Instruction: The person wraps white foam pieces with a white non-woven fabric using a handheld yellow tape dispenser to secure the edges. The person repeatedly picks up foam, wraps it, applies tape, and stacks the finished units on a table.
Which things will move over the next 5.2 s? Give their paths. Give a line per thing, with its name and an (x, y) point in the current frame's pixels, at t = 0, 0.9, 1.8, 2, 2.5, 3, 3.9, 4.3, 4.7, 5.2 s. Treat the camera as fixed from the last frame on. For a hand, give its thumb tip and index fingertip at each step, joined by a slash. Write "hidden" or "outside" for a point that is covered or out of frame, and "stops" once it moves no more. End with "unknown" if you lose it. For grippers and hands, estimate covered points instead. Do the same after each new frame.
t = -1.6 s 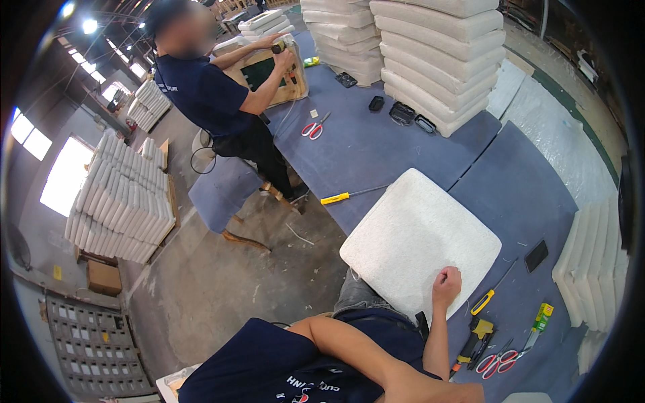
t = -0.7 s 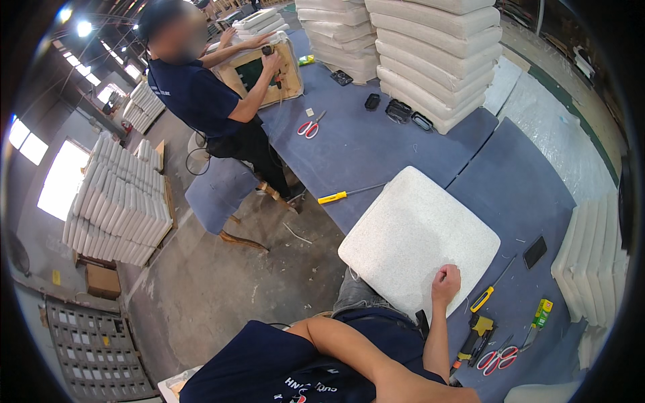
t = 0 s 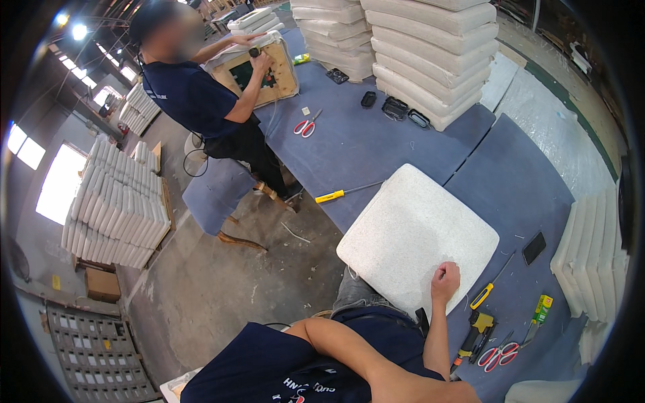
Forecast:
white fabric-covered seat cushion: (417, 241) (417, 241) (417, 241) (417, 241) (417, 241) (417, 241) (423, 245) (420, 245) (431, 235) (397, 175)
left hand: outside outside outside outside outside outside (387, 289)/(384, 252) (384, 288)/(378, 252) (384, 285)/(374, 242) (365, 263)/(358, 231)
right hand: (442, 269)/(442, 270) (441, 270)/(442, 270) (442, 269)/(442, 270) (442, 269)/(442, 270) (442, 269)/(442, 270) (442, 269)/(442, 270) (448, 322)/(455, 318) (443, 321)/(430, 318) (471, 314)/(454, 316) (400, 233)/(389, 231)

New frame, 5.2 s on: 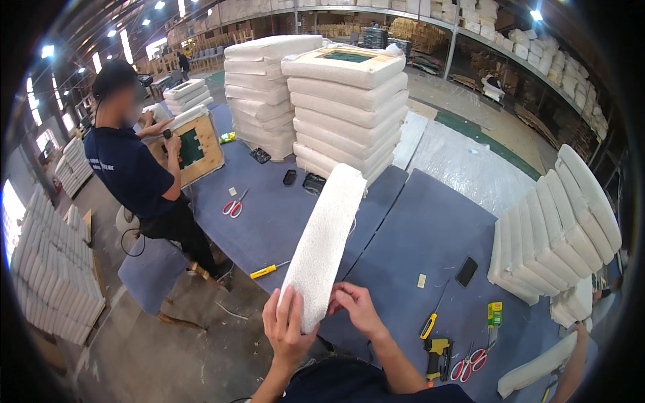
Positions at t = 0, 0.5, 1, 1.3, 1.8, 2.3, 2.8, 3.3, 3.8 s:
white fabric-covered seat cushion: (324, 245) (332, 283) (353, 278) (368, 280) (363, 266) (373, 256) (365, 260) (345, 259) (341, 260)
yellow pneumatic staple gun: (437, 358) (437, 358) (437, 358) (437, 358) (437, 358) (437, 358) (437, 358) (441, 354) (440, 254)
left hand: (311, 322)/(301, 295) (278, 352)/(263, 335) (285, 334)/(256, 302) (298, 329)/(296, 293) (431, 216)/(433, 206) (420, 225)/(420, 206) (420, 230)/(428, 199) (420, 222)/(414, 191) (411, 221)/(416, 191)
right hand: (336, 292)/(326, 292) (387, 254)/(381, 269) (432, 242)/(421, 266) (448, 279)/(427, 297) (436, 241)/(424, 251) (424, 242)/(416, 261) (430, 307)/(433, 302) (433, 354)/(441, 348) (426, 254)/(427, 257)

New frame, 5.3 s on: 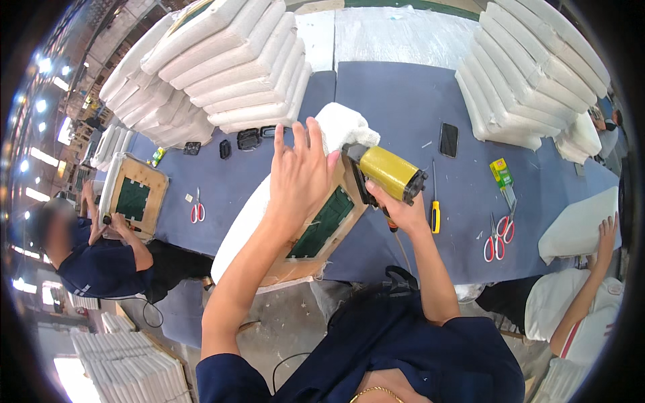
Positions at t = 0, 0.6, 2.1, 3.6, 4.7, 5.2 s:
white fabric-covered seat cushion: (297, 207) (302, 212) (307, 221) (281, 215) stops
yellow pneumatic staple gun: (383, 176) (370, 202) (374, 251) (325, 247) (308, 282) (305, 290)
left hand: (332, 152)/(309, 123) (323, 170)/(324, 119) (288, 189)/(289, 155) (279, 232)/(261, 183) (263, 254)/(245, 207) (256, 257)/(237, 233)
right hand: (366, 184)/(373, 179) (352, 211)/(357, 200) (355, 259)/(357, 244) (319, 255)/(320, 244) (306, 285)/(303, 275) (304, 288)/(303, 278)

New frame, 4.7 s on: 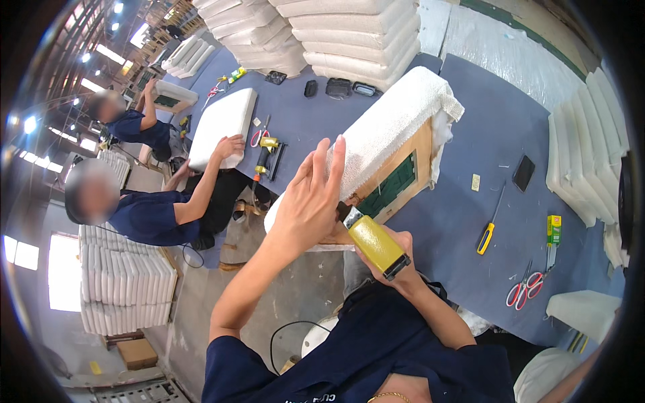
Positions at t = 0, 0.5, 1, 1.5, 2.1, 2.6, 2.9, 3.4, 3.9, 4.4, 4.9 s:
white fabric-covered seat cushion: (373, 161) (371, 166) (374, 164) (363, 173) (369, 168) (369, 169) (371, 173) (379, 185) (392, 201) (399, 207) (402, 211)
yellow pneumatic staple gun: (375, 242) (375, 248) (360, 259) (365, 263) (362, 277) (355, 274) (445, 237) (488, 257) (486, 270) stops
left hand: (330, 197)/(337, 140) (324, 195)/(312, 164) (316, 222)/(320, 171) (292, 190)/(304, 189) (312, 246)/(305, 200) (309, 249)/(294, 197) (328, 248)/(306, 226) (368, 233)/(335, 203) (373, 258)/(363, 221) (401, 267)/(396, 234) (398, 275)/(398, 247)
right hand: (359, 245)/(361, 234) (355, 248)/(360, 238) (343, 264)/(344, 251) (345, 267)/(349, 257) (341, 281)/(345, 271) (339, 282)/(341, 271) (436, 251)/(440, 237) (480, 267)/(494, 256) (367, 255)/(358, 228) (470, 185)/(455, 149) (480, 127)/(482, 118)

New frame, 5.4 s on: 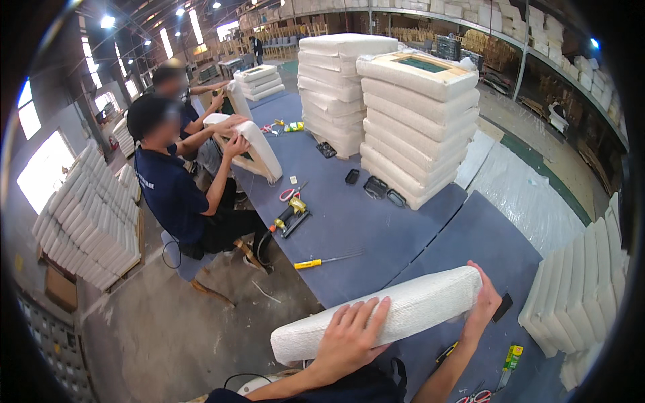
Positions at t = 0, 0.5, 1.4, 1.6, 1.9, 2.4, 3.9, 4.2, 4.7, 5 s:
white fabric-covered seat cushion: (381, 315) (349, 334) (414, 310) (412, 318) (416, 335) (423, 339) (436, 281) (443, 270) (442, 275) (424, 302)
left hand: (388, 341)/(386, 303) (335, 356)/(331, 318) (338, 350)/(336, 345) (338, 341)/(325, 336) (322, 365)/(313, 340) (306, 370)/(302, 350) (454, 291)/(468, 258) (486, 245)/(481, 249) (458, 289)/(483, 263) (462, 320)/(485, 300)
right hand: (486, 279)/(475, 266) (421, 310)/(408, 305) (412, 298)/(426, 282) (462, 293)/(479, 284) (478, 319)/(490, 312) (485, 323)/(481, 322) (481, 279)/(463, 294) (482, 272)/(465, 290) (475, 293)/(461, 291) (486, 321)/(477, 301)

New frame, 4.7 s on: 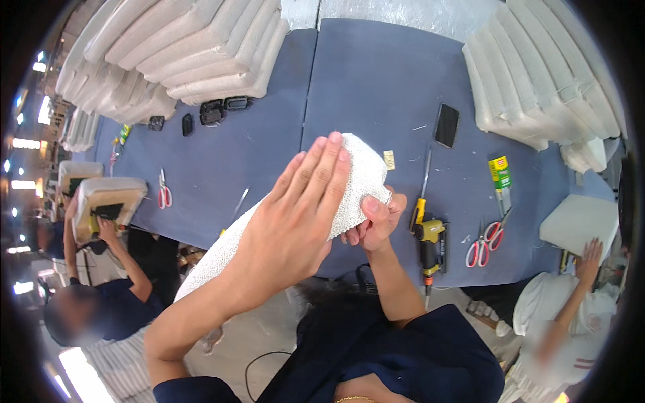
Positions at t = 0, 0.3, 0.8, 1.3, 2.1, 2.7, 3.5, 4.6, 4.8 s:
white fabric-covered seat cushion: (287, 224) (303, 259) (296, 264) (274, 237) (289, 220) (289, 251) (288, 247) (276, 219) (273, 216)
yellow pneumatic staple gun: (431, 245) (431, 245) (431, 245) (431, 245) (431, 245) (431, 245) (431, 245) (442, 220) (465, 229)
left hand: (329, 223)/(344, 156) (369, 261)/(389, 214) (371, 192)/(371, 153) (345, 158)/(353, 124) (384, 200)/(418, 133) (372, 200)/(336, 102) (373, 210)/(330, 135) (386, 178)/(389, 148) (375, 177)/(381, 145)
right hand: (371, 198)/(347, 203) (418, 226)/(389, 190) (392, 195)/(369, 227) (358, 167)/(346, 203) (394, 156)/(402, 148) (370, 160)/(358, 142) (371, 169)/(362, 154) (436, 238)/(449, 219) (454, 232)/(458, 228)

